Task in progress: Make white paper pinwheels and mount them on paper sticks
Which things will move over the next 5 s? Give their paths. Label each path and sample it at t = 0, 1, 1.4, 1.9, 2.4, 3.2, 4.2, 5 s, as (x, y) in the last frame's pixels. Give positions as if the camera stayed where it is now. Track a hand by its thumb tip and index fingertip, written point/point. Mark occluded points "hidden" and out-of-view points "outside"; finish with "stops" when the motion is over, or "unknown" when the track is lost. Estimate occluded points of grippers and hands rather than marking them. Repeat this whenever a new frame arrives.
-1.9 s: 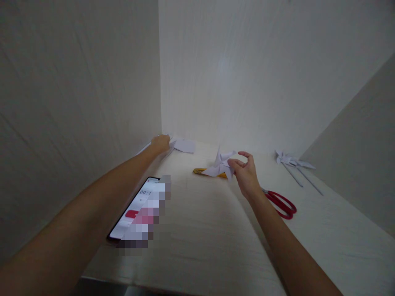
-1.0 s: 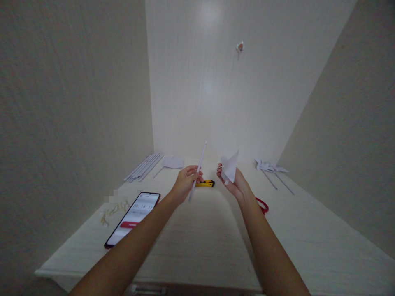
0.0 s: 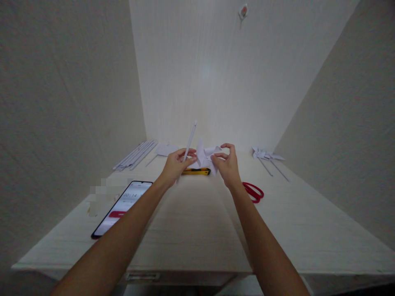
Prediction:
white paper pinwheel head: (206, 158) (198, 157) stops
rolled white paper stick: (187, 152) (184, 152) (184, 153) (183, 152) (184, 152) (184, 153) (181, 152) (179, 150)
left hand: (198, 158)/(196, 152) (197, 159)/(192, 161) (200, 160)/(195, 161) (196, 156)/(193, 163) (198, 158)/(193, 162) (198, 161)/(195, 162) (198, 162)/(196, 161) (195, 157)/(188, 164)
right hand: (212, 156)/(221, 147) (201, 160)/(198, 156) (200, 160)/(197, 158) (203, 159)/(199, 156) (202, 158)/(199, 157) (200, 162)/(198, 160) (199, 161)/(196, 158) (202, 160)/(200, 155)

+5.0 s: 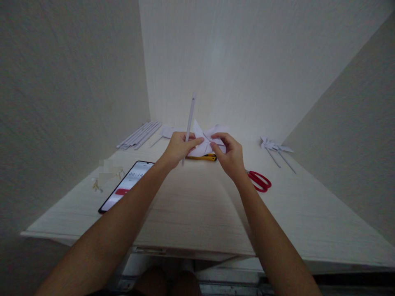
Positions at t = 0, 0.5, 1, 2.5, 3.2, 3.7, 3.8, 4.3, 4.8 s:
rolled white paper stick: (188, 131) (188, 132) (192, 132) (187, 134) (187, 134) (191, 138) stops
left hand: (206, 139)/(198, 147) (206, 140)/(203, 142) (210, 144)/(204, 146) (206, 142)/(203, 143) (205, 141)/(202, 142) (207, 145)/(201, 146) stops
right hand: (214, 143)/(211, 138) (213, 143)/(211, 141) (214, 143)/(211, 139) (220, 139)/(225, 137) (217, 143)/(218, 139) (211, 147)/(208, 143) (210, 148)/(207, 145) (208, 148)/(206, 146) (206, 148)/(205, 147)

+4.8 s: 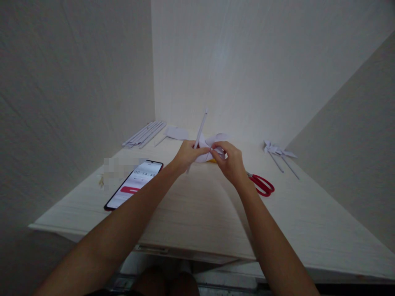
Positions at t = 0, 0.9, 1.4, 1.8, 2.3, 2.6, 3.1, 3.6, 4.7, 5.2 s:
left hand: (213, 149)/(209, 151) (211, 146)/(209, 147) (209, 145)/(207, 146) (213, 149)/(210, 149) (216, 153)/(212, 155) (217, 154)/(212, 155) (215, 151)/(211, 155) (214, 149)/(212, 132) (215, 153)/(210, 152) (216, 152)/(210, 142)
right hand: (212, 150)/(210, 149) (214, 148)/(211, 146) (233, 139)/(232, 133) (223, 145)/(217, 152) (216, 152)/(218, 158) (217, 152)/(220, 157) (220, 150)/(224, 157) (219, 150)/(224, 157) (214, 154)/(218, 158) (214, 154)/(217, 157)

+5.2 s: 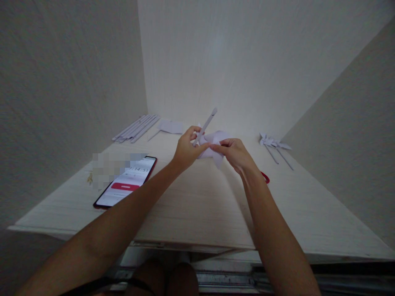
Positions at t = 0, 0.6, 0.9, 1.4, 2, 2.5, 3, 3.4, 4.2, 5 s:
white paper pinwheel head: (211, 144) (210, 145) (210, 145) (210, 144) (209, 148) (213, 154) (221, 160) (222, 161) (229, 162) (219, 168)
rolled white paper stick: (197, 138) (194, 133) (194, 135) (194, 134) (192, 134) (208, 139) (221, 145) (219, 147) (204, 148) (204, 155)
left hand: (211, 145)/(205, 134) (211, 146)/(207, 144) (211, 147)/(206, 147) (209, 145)/(206, 147) (207, 147)/(205, 148) (211, 155)/(209, 154) (221, 159)/(217, 160) (221, 161)/(216, 161) (200, 154)/(198, 156) (219, 168)/(219, 165)
right hand: (210, 146)/(213, 150) (209, 146)/(212, 148) (209, 146)/(211, 149) (211, 143)/(211, 150) (230, 134)/(228, 127) (236, 145)/(232, 146) (223, 161)/(220, 160) (223, 161)/(221, 159) (233, 160)/(232, 159) (220, 167)/(219, 166)

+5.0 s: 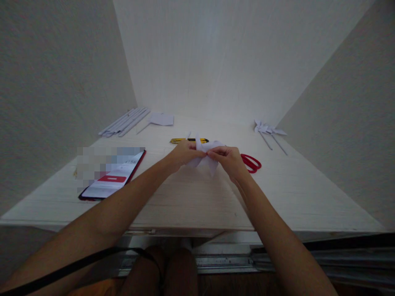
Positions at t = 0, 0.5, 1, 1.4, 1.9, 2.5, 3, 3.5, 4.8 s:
white paper pinwheel head: (207, 155) (205, 157) (203, 158) (203, 158) (202, 158) (200, 158) (203, 153) (203, 141) (227, 117)
rolled white paper stick: (188, 138) (188, 138) (188, 138) (188, 138) (188, 138) (188, 138) (188, 138) (182, 147) (193, 130)
left hand: (207, 155)/(208, 153) (205, 161)/(205, 159) (203, 162)/(203, 162) (203, 162)/(203, 162) (201, 164)/(196, 164) (202, 163)/(197, 164) (204, 159)/(202, 161) (204, 146)/(200, 148) (198, 132)/(200, 142)
right hand: (207, 154)/(207, 153) (210, 152)/(210, 154) (207, 158)/(205, 160) (207, 160)/(204, 162) (205, 162)/(204, 165) (204, 162)/(205, 162) (206, 159)/(208, 161) (213, 144)/(210, 145) (224, 120)/(221, 119)

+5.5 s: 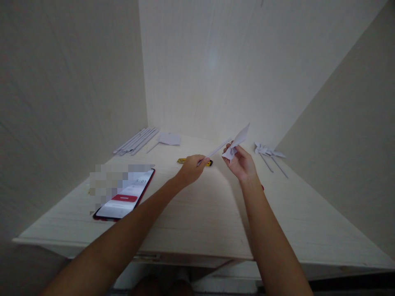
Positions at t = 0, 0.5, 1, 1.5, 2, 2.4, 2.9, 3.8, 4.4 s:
white paper pinwheel head: (235, 144) (235, 145) (235, 145) (230, 143) (212, 151) (211, 150) (211, 152) (231, 141) (230, 142)
rolled white paper stick: (206, 158) (207, 158) (206, 158) (205, 161) (198, 151) (197, 150) (198, 152) (209, 156) (210, 157)
left hand: (209, 158)/(208, 168) (210, 160)/(206, 168) (209, 160)/(208, 166) (214, 160)/(212, 167) (210, 153)/(209, 154) (208, 152)/(207, 155) (208, 155)/(208, 157) (210, 156)/(213, 166) (210, 157)/(212, 167)
right hand: (234, 145)/(231, 144) (232, 146)/(233, 143) (231, 147)/(233, 145) (230, 146)/(235, 145) (213, 153)/(216, 149) (215, 151)/(214, 149) (213, 155)/(211, 153) (233, 143)/(233, 141) (231, 144)/(232, 142)

